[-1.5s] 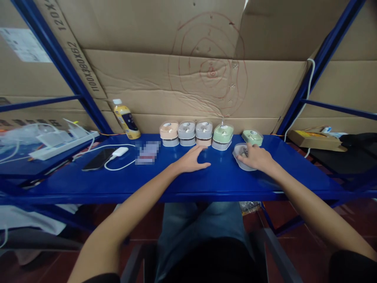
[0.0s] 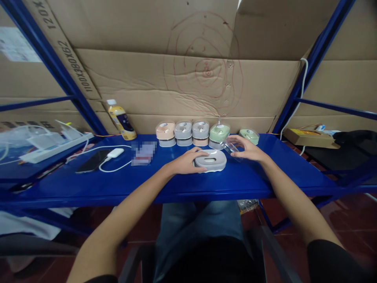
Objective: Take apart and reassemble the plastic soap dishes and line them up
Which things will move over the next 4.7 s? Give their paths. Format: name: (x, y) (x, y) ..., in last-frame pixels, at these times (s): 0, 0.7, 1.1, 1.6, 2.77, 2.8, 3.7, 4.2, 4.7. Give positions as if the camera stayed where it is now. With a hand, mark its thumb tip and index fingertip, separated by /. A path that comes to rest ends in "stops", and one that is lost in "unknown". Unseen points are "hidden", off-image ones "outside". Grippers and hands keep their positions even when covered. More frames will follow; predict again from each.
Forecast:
grey soap dish: (211, 160) (206, 162) (230, 158) (240, 148) (232, 137) stops
green soap dish: (219, 134) (219, 134) (219, 134) (222, 133) (216, 129) (215, 129) (204, 157) (205, 158) (201, 147)
clear soap dish lid: (231, 146) (210, 158) (233, 155) (240, 145) hidden hidden hidden hidden hidden
clear soap dish lid: hidden hidden hidden hidden hidden hidden (204, 154) (222, 139) (229, 138)
left hand: (206, 170)/(210, 155) (206, 174)/(205, 145) (206, 169)/(205, 149) (216, 150)/(228, 139) (195, 139)/(194, 132) (194, 138)/(193, 132) (200, 169)/(201, 145) (204, 169)/(205, 149) (197, 155)/(198, 151)
right hand: (229, 156)/(225, 139) (213, 171)/(201, 153) (230, 169)/(230, 148) (241, 159)/(242, 145) (210, 134)/(221, 125) (211, 134)/(221, 125) (215, 167)/(203, 148) (216, 146)/(215, 136) (221, 137)/(221, 135)

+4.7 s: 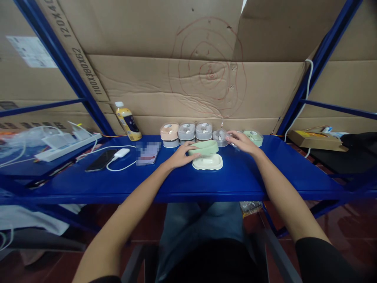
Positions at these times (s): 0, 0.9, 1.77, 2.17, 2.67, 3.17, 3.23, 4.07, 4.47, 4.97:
green soap dish: (204, 148) (209, 160) (208, 160) (207, 159) (232, 126) (251, 130) (250, 130) (254, 131) stops
grey soap dish: (220, 138) (220, 138) (220, 138) (220, 138) (220, 138) (220, 138) (220, 138) (218, 138) (222, 152) (211, 163)
clear soap dish lid: (232, 139) (218, 147) (209, 157) (208, 156) (234, 123) hidden hidden hidden hidden hidden
clear soap dish lid: hidden hidden hidden hidden hidden hidden hidden hidden (221, 148) (224, 137)
left hand: (201, 156)/(201, 152) (205, 170)/(206, 148) (207, 173)/(203, 141) (207, 173)/(203, 141) (201, 153)/(195, 136) (202, 155)/(197, 140) (202, 155)/(197, 141) (202, 157)/(198, 143) (206, 164)/(201, 142) (208, 170)/(212, 161)
right hand: (224, 138)/(224, 136) (216, 157)/(211, 142) (206, 168)/(200, 150) (208, 171)/(201, 149) (231, 139)/(237, 120) (245, 133)/(263, 125) (245, 133)/(263, 125) (212, 151)/(214, 138) (211, 154)/(220, 141) (218, 145)/(221, 131)

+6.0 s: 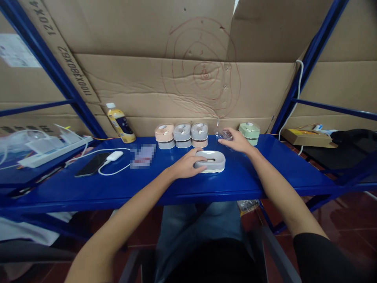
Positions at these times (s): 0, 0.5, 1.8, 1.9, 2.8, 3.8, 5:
grey soap dish: (210, 161) (209, 160) (219, 149) (218, 144) (216, 137) stops
grey soap dish: (200, 130) (200, 130) (200, 130) (201, 131) (208, 157) (194, 145) (202, 159)
clear soap dish lid: (224, 135) (209, 156) (219, 146) (218, 141) hidden hidden hidden
clear soap dish lid: hidden hidden hidden hidden (210, 153) (227, 140) (203, 156)
left hand: (206, 168)/(208, 161) (209, 172)/(203, 142) (198, 152)/(199, 142) (201, 145)/(204, 132) (205, 170)/(213, 154) (192, 152)/(193, 150) (203, 171)/(201, 148)
right hand: (219, 141)/(222, 131) (210, 169)/(201, 151) (219, 158)/(220, 145) (216, 151)/(219, 141) (214, 164)/(205, 144) (221, 136)/(219, 136) (200, 170)/(198, 150)

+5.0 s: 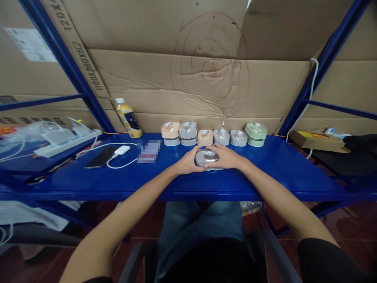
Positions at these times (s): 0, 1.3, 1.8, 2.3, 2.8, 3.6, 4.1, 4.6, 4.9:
grey soap dish: (207, 158) (207, 158) (233, 128) (237, 130) stops
peach soap dish: (205, 138) (205, 138) (205, 138) (205, 138) (206, 136) (209, 156) (210, 157) (201, 139) (211, 158)
clear soap dish lid: (207, 155) (207, 155) (234, 125) hidden hidden hidden hidden hidden hidden
clear soap dish lid: hidden hidden hidden hidden hidden (208, 152) (227, 138) (231, 135) (231, 134)
left hand: (207, 170)/(206, 146) (203, 169)/(203, 147) (200, 156)/(198, 144) (200, 159)/(199, 149) (209, 150)/(212, 136) (210, 165)/(209, 146) (208, 167)/(209, 152) (200, 147)/(202, 147) (208, 166)/(210, 159)
right hand: (204, 168)/(203, 148) (215, 171)/(205, 149) (232, 136)/(235, 123) (232, 133)/(245, 128) (236, 137)/(243, 130) (207, 164)/(205, 142) (223, 143)/(222, 136) (228, 134)/(226, 131) (228, 133)/(226, 132)

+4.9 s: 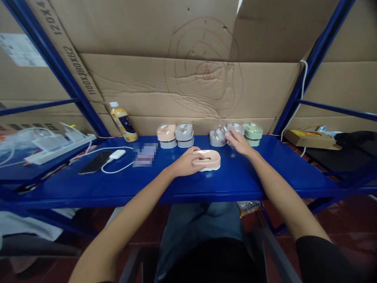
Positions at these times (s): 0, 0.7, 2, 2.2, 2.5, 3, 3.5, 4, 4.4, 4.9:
peach soap dish: (207, 160) (207, 160) (200, 141) (198, 139) (202, 138) stops
grey soap dish: (184, 131) (184, 131) (185, 131) (185, 130) (200, 150) (204, 159) (206, 158) (195, 141) (207, 161) (206, 160)
clear soap dish lid: (227, 135) (207, 156) hidden hidden hidden hidden hidden hidden hidden hidden
clear soap dish lid: hidden hidden hidden hidden hidden (204, 155) (223, 137) (223, 136) (222, 137) (206, 153)
left hand: (205, 167)/(206, 160) (203, 172)/(202, 146) (188, 140)/(189, 129) (189, 140)/(188, 128) (197, 157)/(199, 141) (205, 171)/(205, 146) (203, 164)/(205, 159) (192, 147)/(193, 146) (205, 169)/(206, 158) (206, 173)/(198, 141)
right hand: (224, 134)/(222, 133) (209, 169)/(202, 150) (199, 148)/(201, 140) (200, 142)/(203, 136) (214, 132)/(212, 132) (202, 167)/(202, 150) (217, 140)/(220, 139) (218, 134)/(220, 134) (216, 136)/(218, 136) (203, 165)/(205, 149)

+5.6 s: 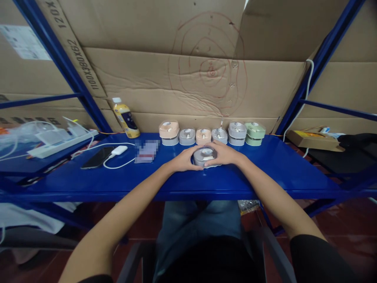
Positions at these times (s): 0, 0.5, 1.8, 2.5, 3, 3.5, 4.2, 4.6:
grey soap dish: (205, 157) (206, 134) (221, 129) stops
peach soap dish: (168, 130) (168, 130) (172, 128) (207, 155) (205, 154) (201, 147) (208, 158) (207, 158)
clear soap dish lid: (205, 154) (205, 131) hidden hidden hidden hidden hidden hidden
clear soap dish lid: hidden hidden hidden (205, 151) (222, 136) (229, 140) (208, 151) (208, 153)
left hand: (204, 169)/(206, 146) (207, 146)/(200, 127) (180, 133)/(163, 125) (203, 167)/(205, 142) (199, 161)/(203, 157) (195, 154)/(197, 149) (201, 169)/(200, 138) (203, 171)/(202, 136)
right hand: (204, 167)/(202, 147) (261, 110)/(244, 121) (248, 114)/(237, 128) (206, 167)/(201, 142) (219, 141)/(221, 134) (223, 134)/(221, 136) (208, 163)/(202, 145) (206, 166)/(201, 147)

